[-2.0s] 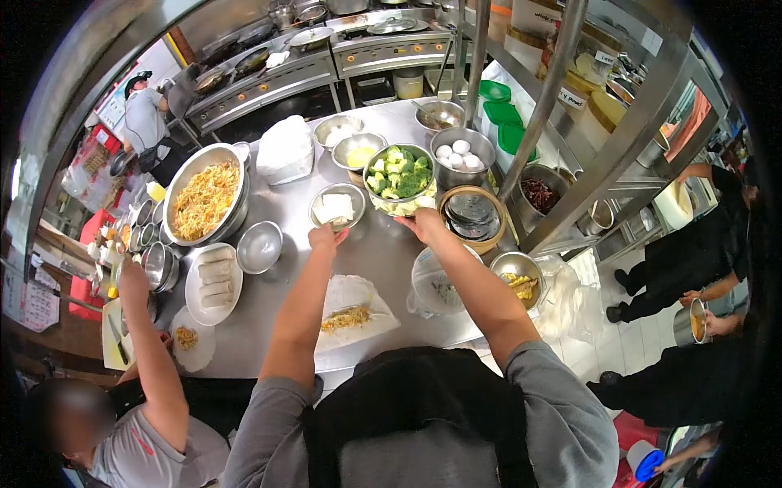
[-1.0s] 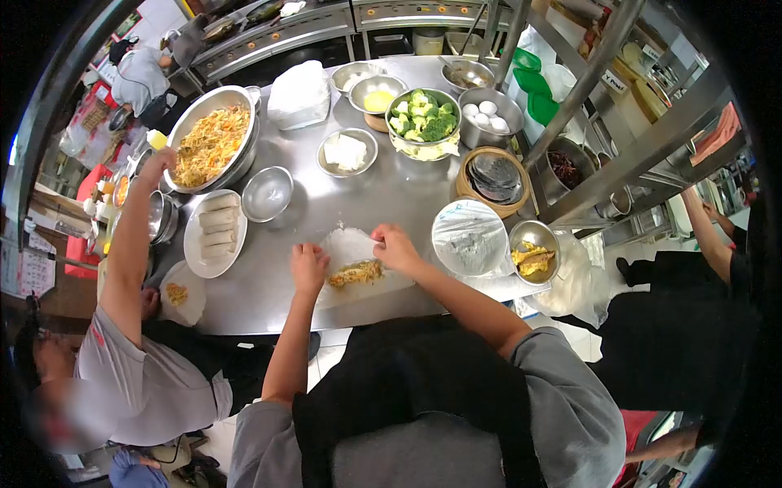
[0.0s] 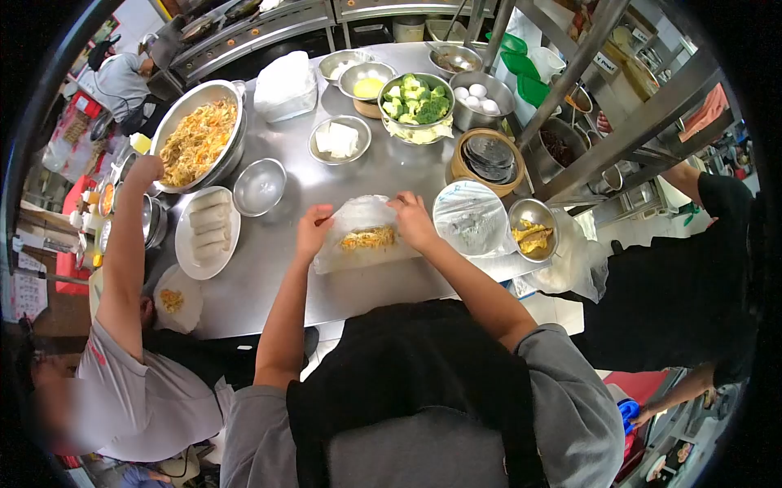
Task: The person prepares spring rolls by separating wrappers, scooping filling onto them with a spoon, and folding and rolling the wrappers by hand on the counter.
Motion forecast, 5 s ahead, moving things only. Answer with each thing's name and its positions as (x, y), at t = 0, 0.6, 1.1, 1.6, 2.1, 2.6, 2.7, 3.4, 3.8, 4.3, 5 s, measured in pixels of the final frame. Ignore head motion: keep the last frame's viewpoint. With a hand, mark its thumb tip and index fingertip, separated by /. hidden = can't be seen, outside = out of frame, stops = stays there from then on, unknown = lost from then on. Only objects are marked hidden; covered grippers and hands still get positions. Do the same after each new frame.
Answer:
left hand: (331, 220)/(331, 209) (366, 252)/(365, 232) (356, 255)/(356, 232) (361, 255)/(359, 232) (330, 248)/(324, 244) (328, 258)/(315, 255) (329, 255)/(317, 249) (362, 249)/(360, 230) (358, 253)/(362, 230) (360, 262)/(360, 255) (367, 273)/(363, 261)
right hand: (402, 218)/(390, 203) (376, 248)/(372, 231) (377, 250)/(369, 231) (392, 248)/(382, 228) (408, 244)/(405, 236) (413, 241)/(417, 233) (408, 243)/(412, 233) (399, 229)/(407, 228) (390, 234)/(398, 227) (374, 249)/(373, 242) (371, 247)/(373, 241)

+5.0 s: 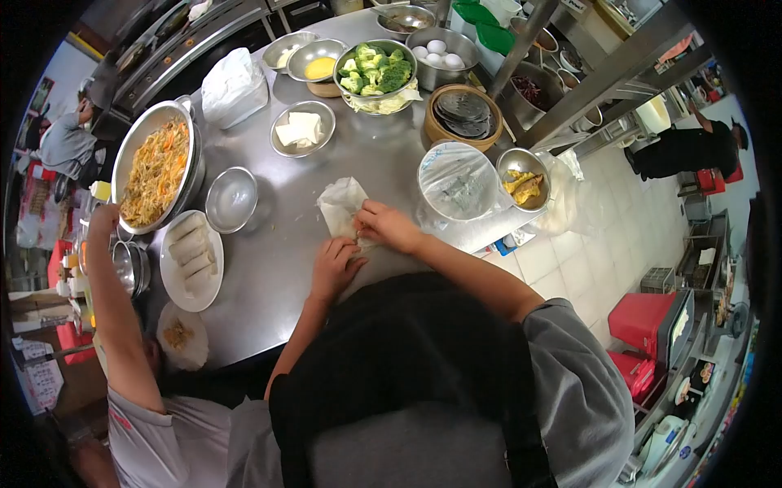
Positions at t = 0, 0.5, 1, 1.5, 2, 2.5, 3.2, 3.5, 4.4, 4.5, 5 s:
spring roll wrapper with filling: (346, 212) (350, 212) (354, 212) (360, 230) (358, 220) (362, 218) (354, 212) stops
left hand: (364, 261)/(358, 250) (367, 249)/(363, 246) (363, 247)/(362, 240) (361, 212)/(373, 208) (342, 211)/(348, 212) (359, 233)/(359, 227) (366, 255)/(364, 236) (361, 255)/(360, 238) (352, 250)/(348, 233) (347, 245)/(347, 233) (339, 223)/(340, 214)
right hand: (362, 234)/(363, 227) (375, 249)/(369, 236) (382, 244)/(374, 234) (388, 246)/(382, 240) (385, 246)/(381, 240) (385, 246)/(381, 239) (381, 244)/(377, 236) (381, 245)/(375, 236) (372, 233)/(369, 225) (372, 233)/(369, 225) (367, 217)/(367, 213)

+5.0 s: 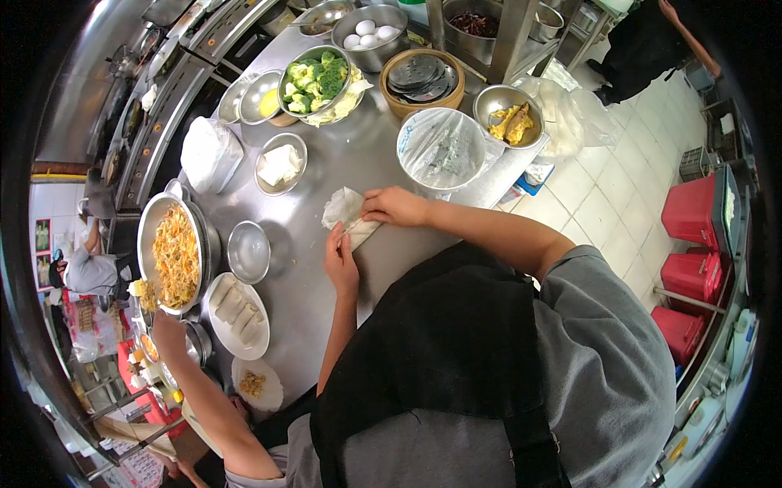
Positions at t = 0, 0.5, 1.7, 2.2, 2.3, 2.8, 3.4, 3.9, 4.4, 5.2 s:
left hand: (345, 236)/(343, 227) (349, 239)/(350, 224) (371, 238)/(356, 224) (341, 243)/(337, 236) (345, 240)/(340, 233) (375, 234)/(358, 223) (383, 244)/(367, 232) (366, 247)/(360, 238) (359, 238)/(355, 223) (365, 240)/(353, 226)
right hand: (366, 221)/(366, 216) (363, 216)/(363, 211) (370, 233)/(362, 224) (378, 228)/(368, 222) (379, 228)/(369, 222) (380, 233)/(364, 218) (390, 234)/(375, 225) (383, 233)/(376, 222) (377, 228)/(376, 219) (380, 227)/(368, 219)

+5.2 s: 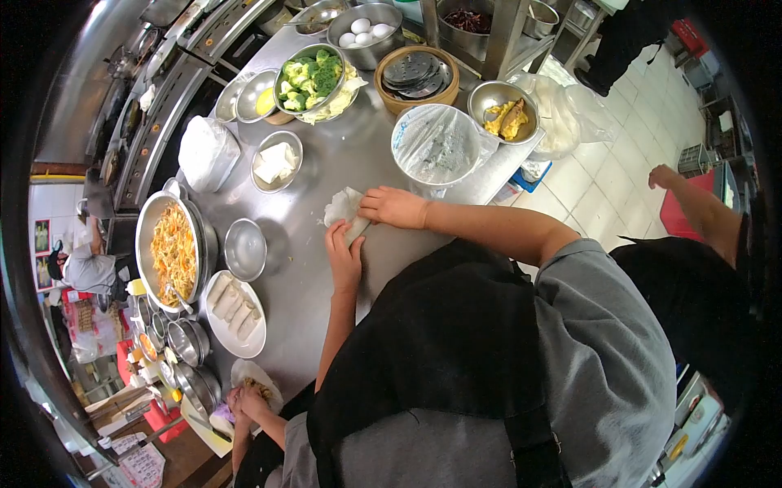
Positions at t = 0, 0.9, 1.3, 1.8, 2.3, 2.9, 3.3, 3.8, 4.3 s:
small steel bowl of water: (244, 249) (244, 249) (244, 249) (250, 242) (280, 225) (265, 268) (266, 287) stops
right hand: (375, 223)/(363, 215) (379, 227)/(364, 216) (288, 235)/(291, 224) (266, 232)/(270, 228) (313, 203)/(308, 190) (287, 237)/(281, 235) (292, 273)/(290, 272) (349, 206)/(336, 218) (343, 223)/(339, 224)

